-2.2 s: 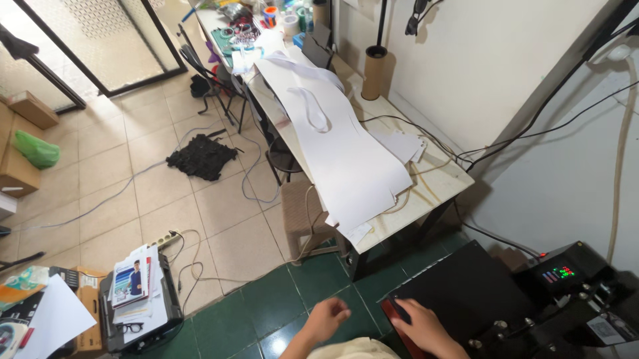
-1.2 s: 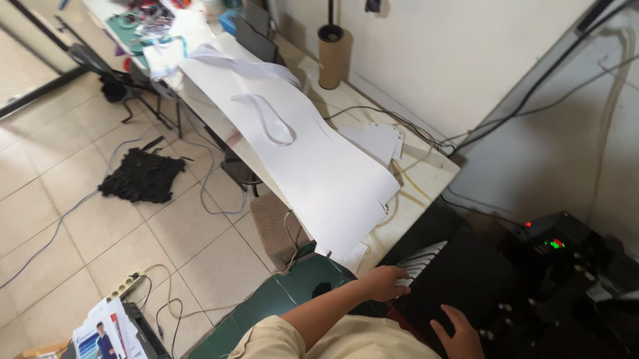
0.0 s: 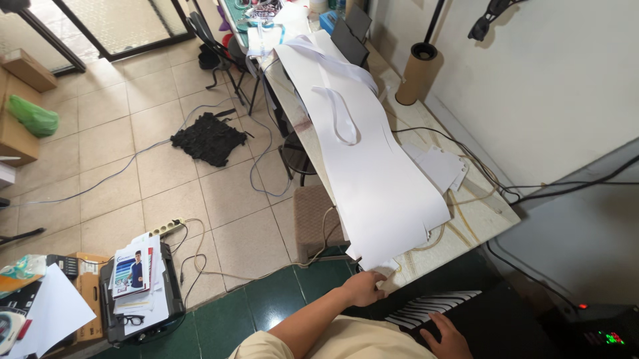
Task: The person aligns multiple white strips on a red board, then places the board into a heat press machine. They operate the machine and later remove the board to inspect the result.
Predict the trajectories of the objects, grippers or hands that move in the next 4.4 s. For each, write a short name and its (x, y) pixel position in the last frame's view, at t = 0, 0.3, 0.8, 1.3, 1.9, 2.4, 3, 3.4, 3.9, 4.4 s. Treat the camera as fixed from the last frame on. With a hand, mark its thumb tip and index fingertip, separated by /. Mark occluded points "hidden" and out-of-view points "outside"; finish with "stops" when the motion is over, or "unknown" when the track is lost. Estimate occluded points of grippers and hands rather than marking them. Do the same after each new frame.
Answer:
left hand: (385, 296)/(384, 280) (390, 296)/(388, 282) (401, 301)/(402, 281) (403, 301)/(408, 276) (400, 307)/(402, 283) (399, 307)/(398, 289) (409, 297)/(407, 286) (407, 295)/(408, 281) (418, 333)/(426, 322) outside
right hand: (417, 326)/(428, 307) (418, 327)/(430, 307) (420, 332)/(435, 317) (419, 328)/(436, 316) (416, 330)/(432, 316) (417, 325)/(430, 312) (433, 323)/(441, 313) (436, 325)/(451, 314) outside outside

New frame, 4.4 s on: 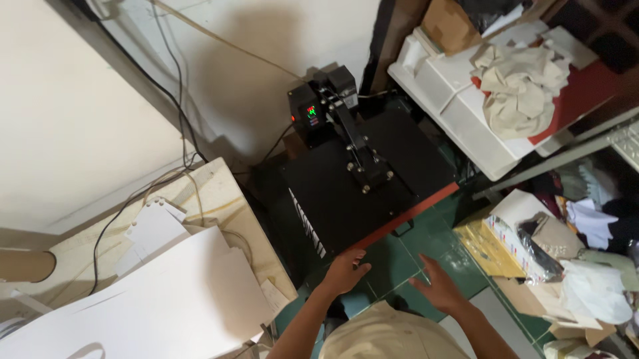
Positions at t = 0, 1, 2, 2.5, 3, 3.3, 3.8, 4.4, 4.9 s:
left hand: (368, 266)/(362, 252) (404, 315)/(387, 307) (420, 323)/(405, 317) (407, 326)/(390, 317) outside outside outside (391, 244)/(379, 239) (416, 219)/(409, 214)
right hand: (410, 279)/(419, 253) (451, 304)/(441, 277) (460, 310)/(449, 288) (437, 323)/(424, 301) outside/(372, 335) outside/(357, 349) (373, 343)/(356, 325) (417, 228)/(412, 213) (450, 221)/(452, 208)

